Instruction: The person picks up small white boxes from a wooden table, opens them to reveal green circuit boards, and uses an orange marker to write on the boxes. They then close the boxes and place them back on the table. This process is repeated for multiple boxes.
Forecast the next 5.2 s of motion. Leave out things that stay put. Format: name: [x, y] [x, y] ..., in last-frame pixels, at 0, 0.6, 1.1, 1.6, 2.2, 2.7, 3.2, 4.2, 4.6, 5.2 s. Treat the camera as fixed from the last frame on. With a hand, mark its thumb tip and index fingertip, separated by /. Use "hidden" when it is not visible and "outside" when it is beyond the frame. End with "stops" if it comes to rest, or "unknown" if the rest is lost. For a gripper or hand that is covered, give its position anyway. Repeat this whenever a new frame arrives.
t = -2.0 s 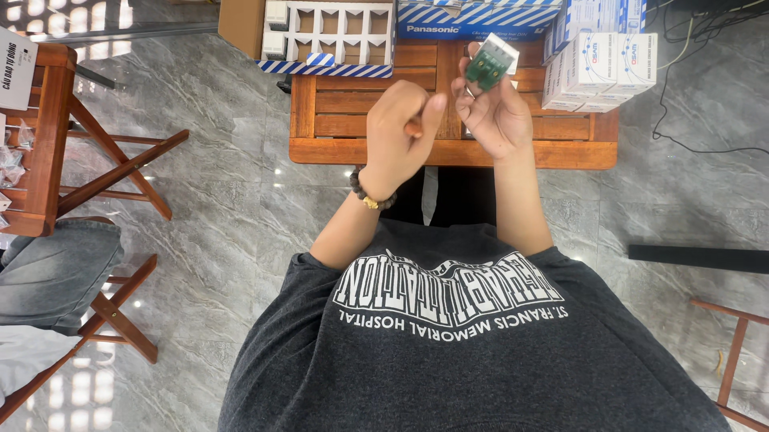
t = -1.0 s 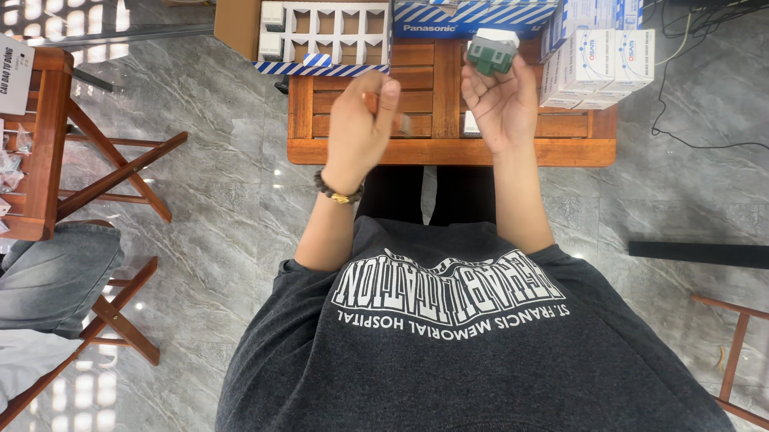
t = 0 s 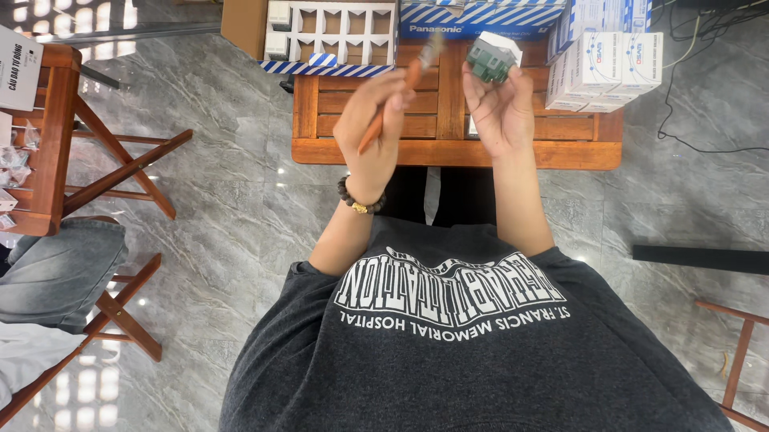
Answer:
orange-handled brush: [400, 94] [435, 105] [424, 101] [416, 107] [427, 107] [429, 144] [403, 110] [392, 87] [410, 74] [413, 62]
white and green switch module: [493, 58] [488, 72] [491, 72] [494, 70] [495, 58] [488, 64] [453, 77] [428, 85] [455, 68] [451, 77]
left hand: [400, 99]/[407, 89] [432, 110]/[439, 106] [416, 100]/[428, 104] [402, 93]/[423, 100] [432, 107]/[439, 104] [435, 125]/[448, 140] [433, 103]/[432, 86] [427, 106]/[420, 61] [445, 84]/[447, 65] [440, 61]/[441, 75]
right hand: [513, 68]/[498, 52] [510, 72]/[471, 66] [518, 69]/[475, 62] [519, 66]/[468, 62] [519, 67]/[480, 55] [505, 70]/[485, 60] [440, 95]/[483, 33] [424, 105]/[463, 33] [449, 86]/[491, 18] [447, 95]/[487, 25]

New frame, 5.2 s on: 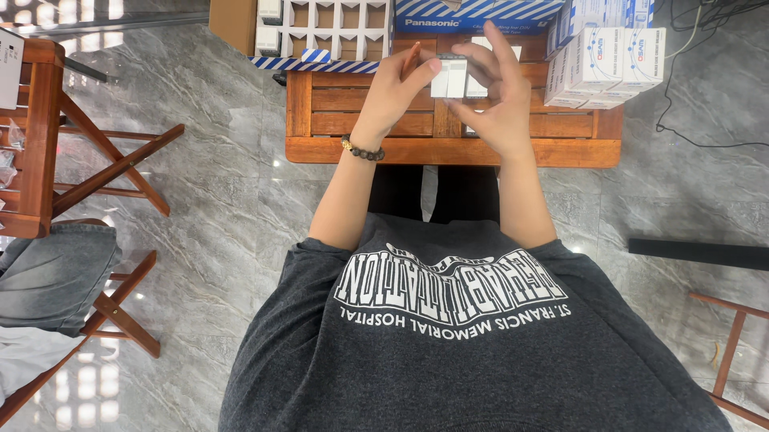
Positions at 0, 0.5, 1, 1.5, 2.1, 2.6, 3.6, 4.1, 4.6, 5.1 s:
orange-handled brush: [410, 62] [415, 73] [416, 64] [417, 75] [422, 81] [426, 89] [429, 87] [424, 85] stops
white and green switch module: [449, 78] [456, 73] [453, 79] [459, 74] [466, 77] [472, 90] [474, 88] [470, 85] stops
left hand: [438, 61]/[439, 75] [453, 91]/[455, 59] [443, 62]/[434, 87] [458, 104]/[456, 45] [459, 101]/[462, 49] [461, 109]/[469, 58] [465, 109]/[470, 58] [459, 105]/[465, 53] [463, 102]/[468, 50] [460, 96]/[467, 50]
right hand: [446, 96]/[487, 25] [452, 92]/[500, 23] [449, 99]/[487, 33] [454, 97]/[500, 26] [465, 91]/[475, 46] [484, 69]/[478, 61] [485, 70]/[478, 59] [467, 100]/[473, 54] [476, 109]/[484, 48] [462, 103]/[482, 52]

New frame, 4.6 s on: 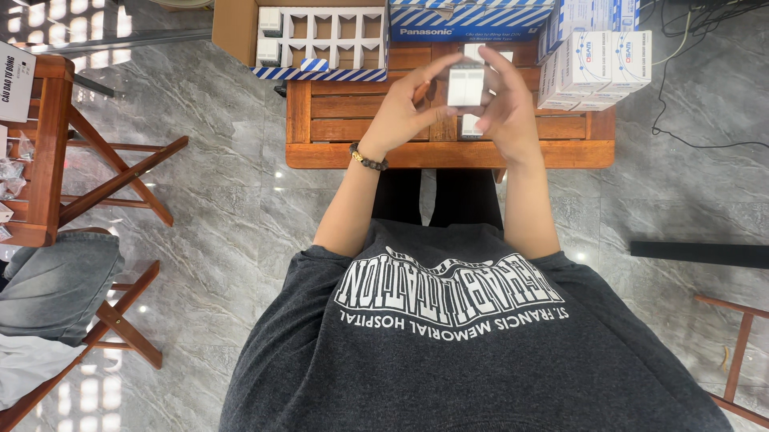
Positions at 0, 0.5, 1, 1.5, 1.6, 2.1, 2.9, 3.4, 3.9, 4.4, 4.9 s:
orange-handled brush: [421, 92] [420, 90] [419, 83] [423, 88] [423, 86] [418, 84] [311, 54] [271, 47] [280, 52] [279, 52] [396, 142]
white and green switch module: [465, 85] [463, 86] [454, 95] [463, 89] [462, 91] [455, 89] [341, 15] [289, 17] [299, 22] stops
left hand: [457, 108]/[460, 58] [453, 102]/[459, 58] [444, 76]/[457, 70] [456, 103]/[460, 64] [453, 97]/[460, 65] [459, 107]/[453, 57] [359, 29]/[331, 23] [300, 25]/[286, 30] [306, 29]/[283, 18] [313, 8]/[300, 4] [437, 123]/[427, 122]
right hand: [469, 114]/[475, 56] [456, 109]/[473, 59] [451, 115]/[466, 68] [454, 111]/[473, 61] [455, 113]/[472, 63] [451, 109]/[467, 61] [428, 109]/[477, 48] [449, 118]/[477, 71] [465, 127]/[482, 91] [494, 117]/[501, 99] [468, 143]/[486, 104]

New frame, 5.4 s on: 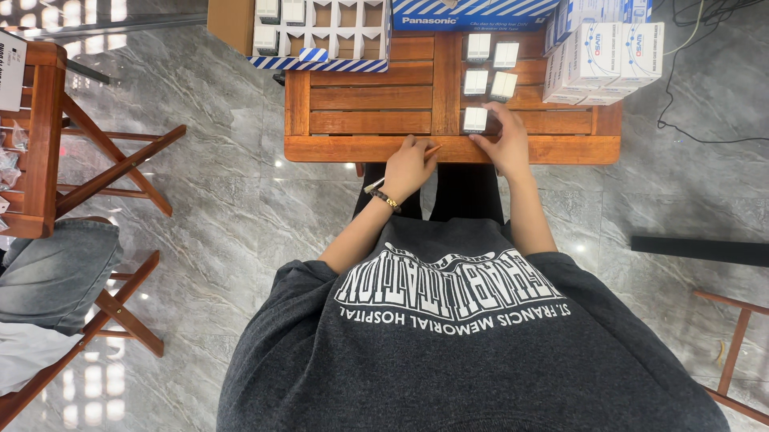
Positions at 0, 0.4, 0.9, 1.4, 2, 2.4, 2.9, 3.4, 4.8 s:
orange-handled brush: [406, 167] [388, 134] [390, 115] [409, 101] [427, 108] [434, 106] [422, 106] [423, 102] [407, 98]
white and green switch module: [475, 120] [487, 81] [474, 39] [458, 45] [453, 47] [452, 49] [452, 49] [458, 45] [479, 35]
left hand: [435, 157]/[430, 147] [422, 109]/[409, 133] [414, 113]/[410, 102] [432, 113]/[424, 100] [460, 100]/[447, 96] [459, 101]/[453, 91] [442, 88]/[432, 99] [435, 94]/[439, 99] [416, 94]/[421, 88]
right hand: [467, 135]/[485, 103] [474, 102]/[498, 69] [462, 66]/[484, 16] [447, 68]/[468, 21] [457, 70]/[465, 25] [445, 67]/[466, 25] [445, 72]/[463, 27] [447, 70]/[476, 23] [482, 59]/[480, 27]

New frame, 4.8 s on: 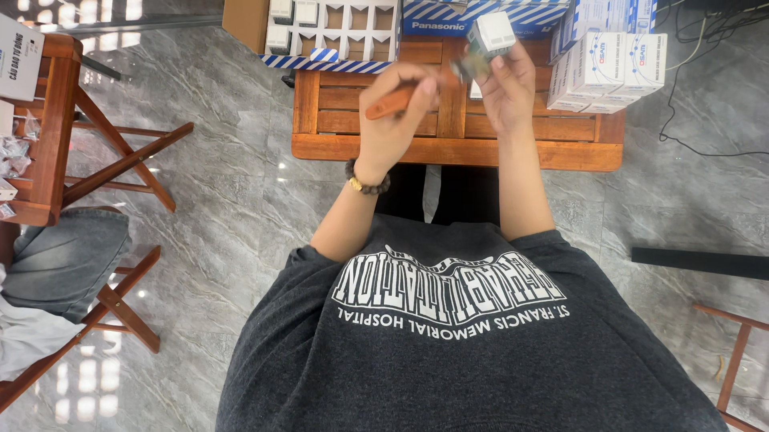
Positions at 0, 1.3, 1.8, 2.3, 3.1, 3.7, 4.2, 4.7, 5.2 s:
orange-handled brush: [423, 89] [405, 63] [430, 105] [430, 82] [412, 58] [421, 61] [454, 104] [447, 101] [436, 110]
white and green switch module: [491, 36] [489, 42] [483, 54] [475, 57] [461, 70] [464, 58] [475, 49] [481, 45] [484, 50]
left hand: [432, 85]/[436, 79] [418, 68]/[427, 54] [456, 100]/[461, 93] [445, 82]/[452, 75] [420, 51]/[426, 55] [433, 75]/[427, 59] [467, 120]/[462, 106] [459, 105]/[462, 95] [446, 105]/[445, 113]
right hand: [494, 58]/[493, 27] [488, 68]/[499, 23] [498, 59]/[501, 24] [489, 70]/[492, 35] [471, 79]/[468, 57] [475, 69]/[481, 31] [477, 64]/[496, 29] [483, 61]/[502, 30] [492, 60]/[489, 39]

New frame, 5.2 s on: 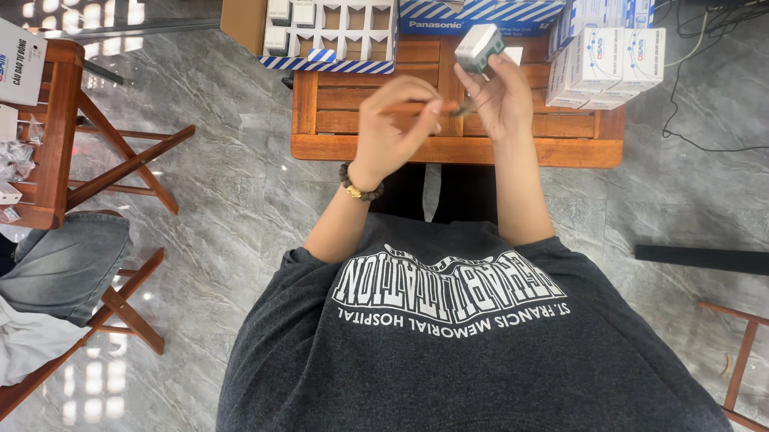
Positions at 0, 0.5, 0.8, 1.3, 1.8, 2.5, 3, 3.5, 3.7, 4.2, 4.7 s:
orange-handled brush: [430, 108] [431, 111] [443, 110] [442, 115] [444, 139] [428, 102] [419, 92] [426, 117] [433, 102] [429, 115] [438, 100]
left hand: [439, 103]/[439, 111] [435, 104]/[431, 111] [449, 117]/[449, 117] [444, 114]/[445, 120] [455, 123]/[450, 135] [421, 89]/[433, 104] [415, 83]/[422, 98] [433, 96]/[431, 119] [435, 98]/[436, 115] [427, 110]/[432, 121] [439, 103]/[445, 105]

